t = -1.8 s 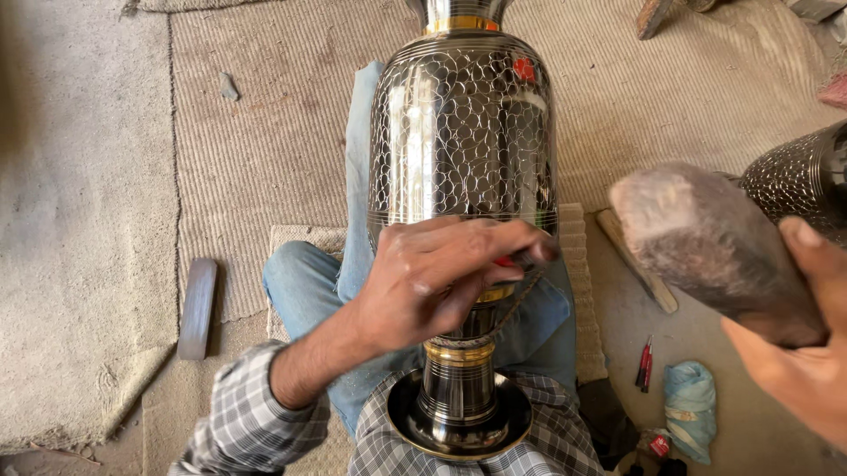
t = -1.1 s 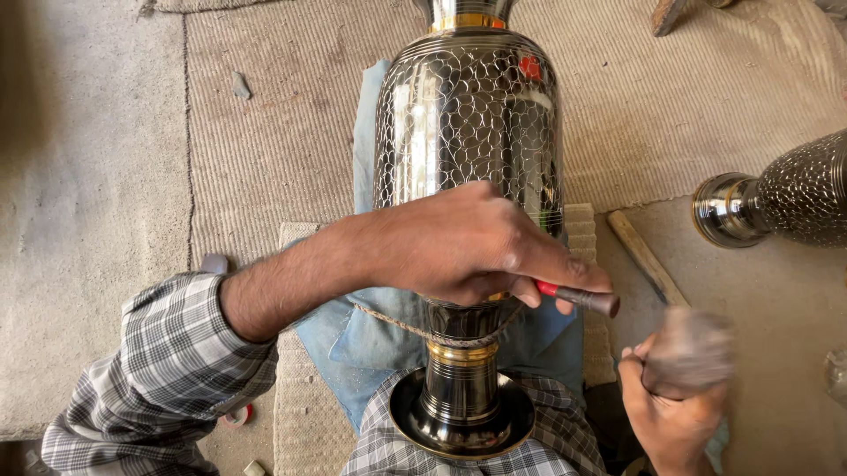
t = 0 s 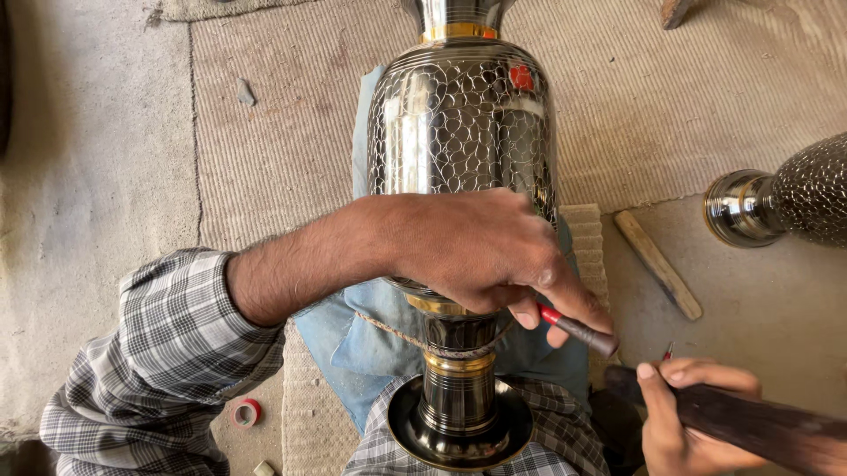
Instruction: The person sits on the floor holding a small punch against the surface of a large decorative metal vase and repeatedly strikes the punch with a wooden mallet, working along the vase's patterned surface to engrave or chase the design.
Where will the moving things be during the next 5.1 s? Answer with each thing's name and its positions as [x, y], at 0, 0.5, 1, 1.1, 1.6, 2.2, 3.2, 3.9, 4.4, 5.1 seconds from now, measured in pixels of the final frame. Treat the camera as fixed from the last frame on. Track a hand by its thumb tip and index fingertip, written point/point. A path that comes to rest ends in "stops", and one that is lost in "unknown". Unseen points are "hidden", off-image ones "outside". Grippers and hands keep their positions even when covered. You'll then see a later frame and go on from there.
small metal punch with red band: [577, 329] [570, 287] [546, 268] [520, 267] hidden hidden [527, 259] [566, 322] [564, 292] [512, 248]
dark wooden mallet: [728, 416] [663, 310] [763, 220] [632, 245] [565, 214] [514, 276] [643, 281] [725, 413] [661, 321] [713, 184]
left hand: [537, 332]/[616, 337] [519, 287]/[587, 261] [501, 278]/[544, 237] [489, 276]/[532, 233] [462, 267]/[453, 260] [445, 295]/[368, 293] [515, 269]/[553, 239] [533, 325]/[607, 328] [535, 288]/[594, 283] [498, 263]/[514, 222]
right hand: [650, 358]/[708, 372] [664, 340]/[715, 316] [683, 295]/[702, 256] [685, 295]/[687, 209] [708, 271]/[630, 173] [697, 278]/[547, 222] [670, 342]/[699, 266] [634, 368]/[656, 369] [639, 337]/[684, 315] [680, 266]/[703, 177]

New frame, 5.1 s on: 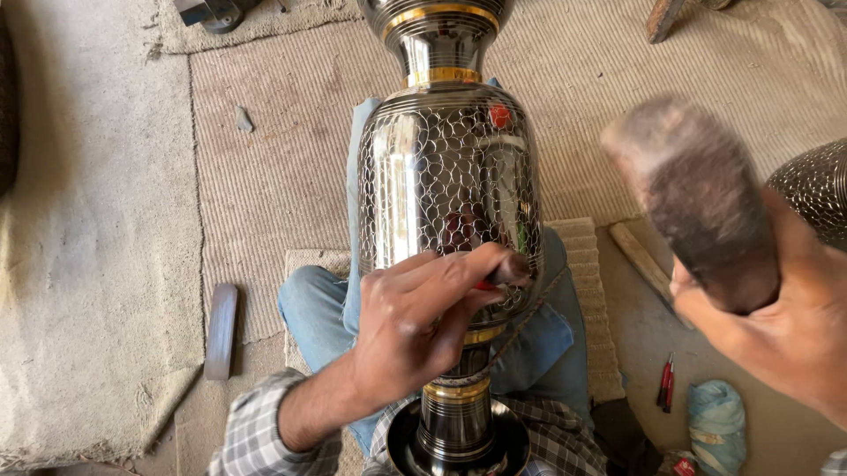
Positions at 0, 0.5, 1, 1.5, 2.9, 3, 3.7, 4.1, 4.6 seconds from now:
small metal punch with red band: [503, 275] [447, 292] [430, 275] [413, 259] [546, 366] [550, 365] [562, 341] [564, 327] [537, 262]
dark wooden mallet: [699, 205] [614, 175] [515, 269] [662, 310] [660, 432] [660, 432] [718, 425] [741, 408] [671, 246]
left hand: [490, 289]/[503, 251] [462, 294]/[464, 276] [445, 303]/[406, 285] [439, 270]/[430, 249] [504, 369]/[588, 384] [506, 370]/[590, 384] [518, 349]/[602, 350] [524, 327]/[590, 324] [511, 288]/[549, 233]
right hand: [671, 285]/[688, 200] [666, 256]/[640, 175] [685, 280]/[563, 208] [583, 341]/[645, 266] [604, 386]/[624, 399] [609, 384]/[632, 398] [644, 378]/[659, 393] [656, 360]/[704, 356] [688, 310]/[733, 224]

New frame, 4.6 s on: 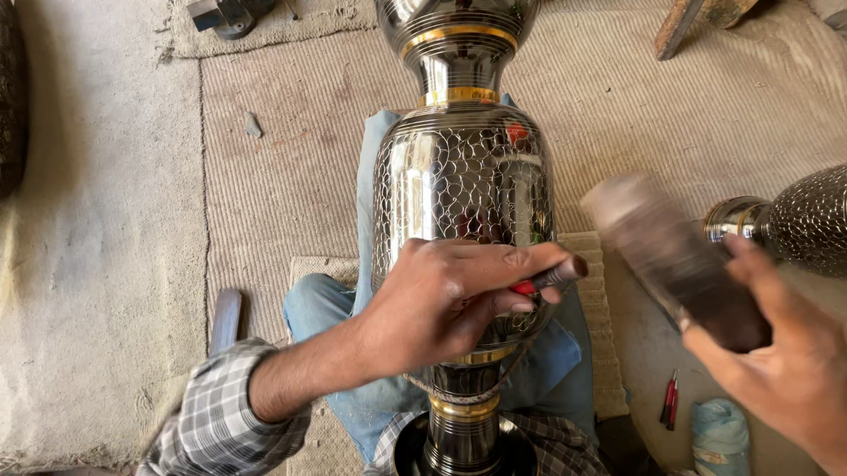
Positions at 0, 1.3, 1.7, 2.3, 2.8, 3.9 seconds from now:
small metal punch with red band: [548, 278] [528, 283] [572, 334] [487, 269] [415, 269] [471, 270]
dark wooden mallet: [678, 262] [808, 338] [763, 378] [621, 249] [601, 215] [785, 261]
left hand: [521, 302]/[561, 249] [513, 309]/[543, 250] [516, 327]/[589, 317] [489, 288]/[503, 232] [452, 286]/[415, 254] [477, 285]/[477, 251]
right hand: [694, 326]/[741, 243] [745, 321]/[770, 315] [672, 371]/[732, 344] [705, 306]/[668, 220] [672, 263]/[646, 167] [715, 349]/[749, 314]

